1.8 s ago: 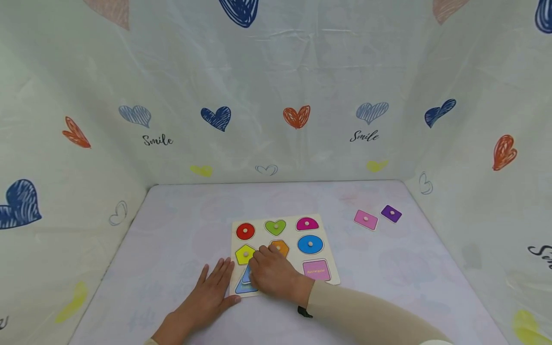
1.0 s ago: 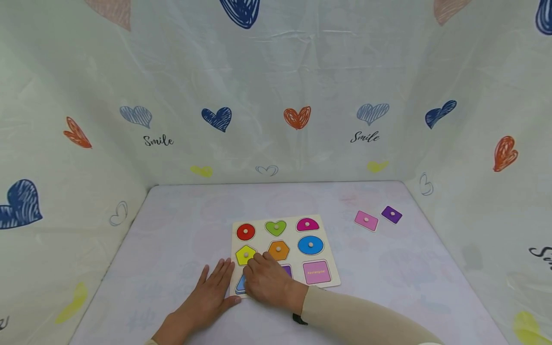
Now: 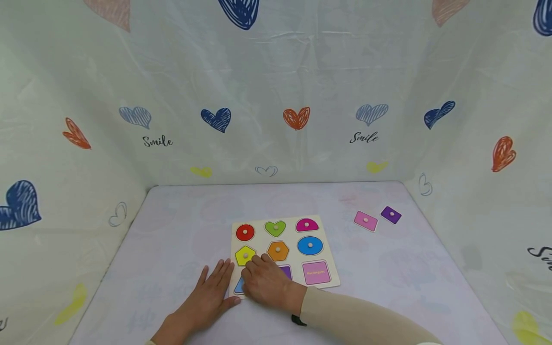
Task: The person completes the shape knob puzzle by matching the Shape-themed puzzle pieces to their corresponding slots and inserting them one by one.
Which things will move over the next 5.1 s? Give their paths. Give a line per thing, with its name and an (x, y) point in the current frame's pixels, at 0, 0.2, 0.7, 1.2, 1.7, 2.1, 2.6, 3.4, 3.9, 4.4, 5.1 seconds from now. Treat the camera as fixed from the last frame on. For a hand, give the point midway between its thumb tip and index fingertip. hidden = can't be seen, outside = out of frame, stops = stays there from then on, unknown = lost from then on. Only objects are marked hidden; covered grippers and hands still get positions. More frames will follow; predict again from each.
right hand: (241, 284) (241, 284) (248, 275) (278, 247) (314, 229) (327, 226) (313, 233) (319, 230) (338, 222) (383, 215) (395, 217)

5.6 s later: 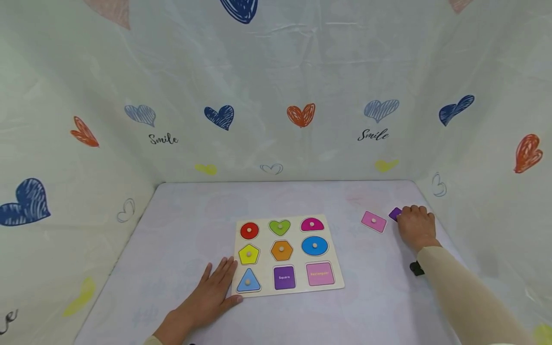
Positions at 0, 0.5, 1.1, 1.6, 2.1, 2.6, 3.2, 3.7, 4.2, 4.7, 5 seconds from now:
purple square puzzle piece: (398, 216) (395, 213) (365, 210) (327, 225) (300, 249) (291, 267) (284, 276) stops
right hand: (404, 219) (402, 217) (371, 212) (330, 227) (302, 250) (291, 268) (285, 274) stops

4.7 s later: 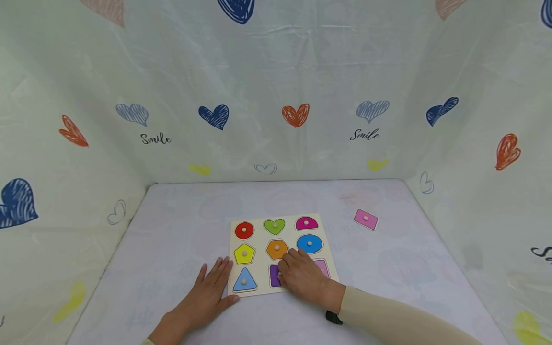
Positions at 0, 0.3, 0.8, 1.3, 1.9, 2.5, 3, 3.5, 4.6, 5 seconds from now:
right hand: (279, 275) (279, 275) (283, 266) (306, 235) (341, 216) (367, 221) (369, 221) (369, 221) (369, 221) (365, 224)

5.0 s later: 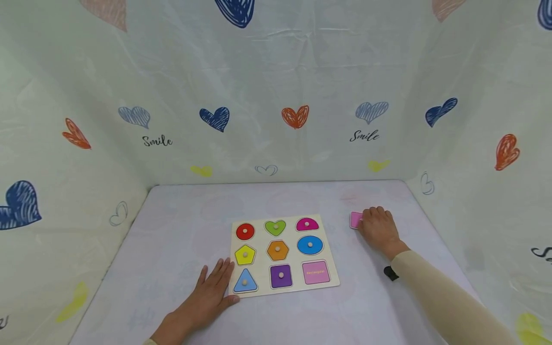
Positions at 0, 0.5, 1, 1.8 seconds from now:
pink rectangle puzzle piece: (361, 220) (349, 226) (338, 240) (315, 272)
right hand: (366, 224) (353, 229) (340, 244) (317, 271)

